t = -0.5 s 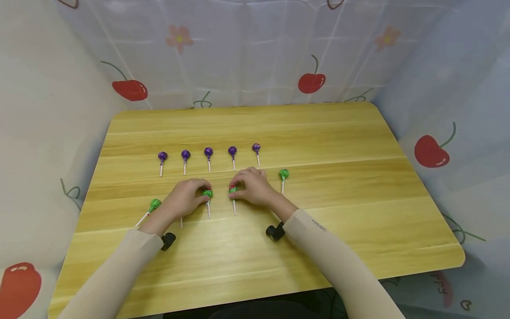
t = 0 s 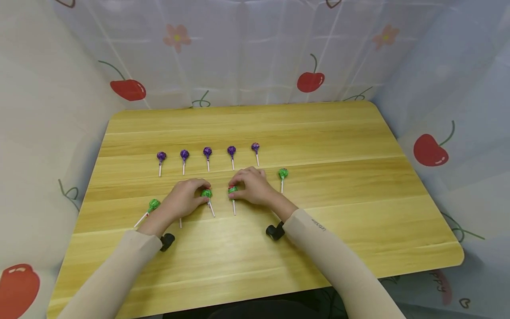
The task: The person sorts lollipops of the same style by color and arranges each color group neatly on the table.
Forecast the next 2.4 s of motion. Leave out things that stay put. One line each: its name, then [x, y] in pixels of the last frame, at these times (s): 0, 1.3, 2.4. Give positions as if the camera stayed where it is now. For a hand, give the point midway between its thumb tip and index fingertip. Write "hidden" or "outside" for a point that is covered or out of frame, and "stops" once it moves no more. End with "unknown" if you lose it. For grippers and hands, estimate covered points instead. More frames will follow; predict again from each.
green lollipop: [283, 176] [282, 174] [259, 185]
left hand: [213, 193] [203, 190] [186, 190]
right hand: [230, 192] [283, 172] [260, 183]

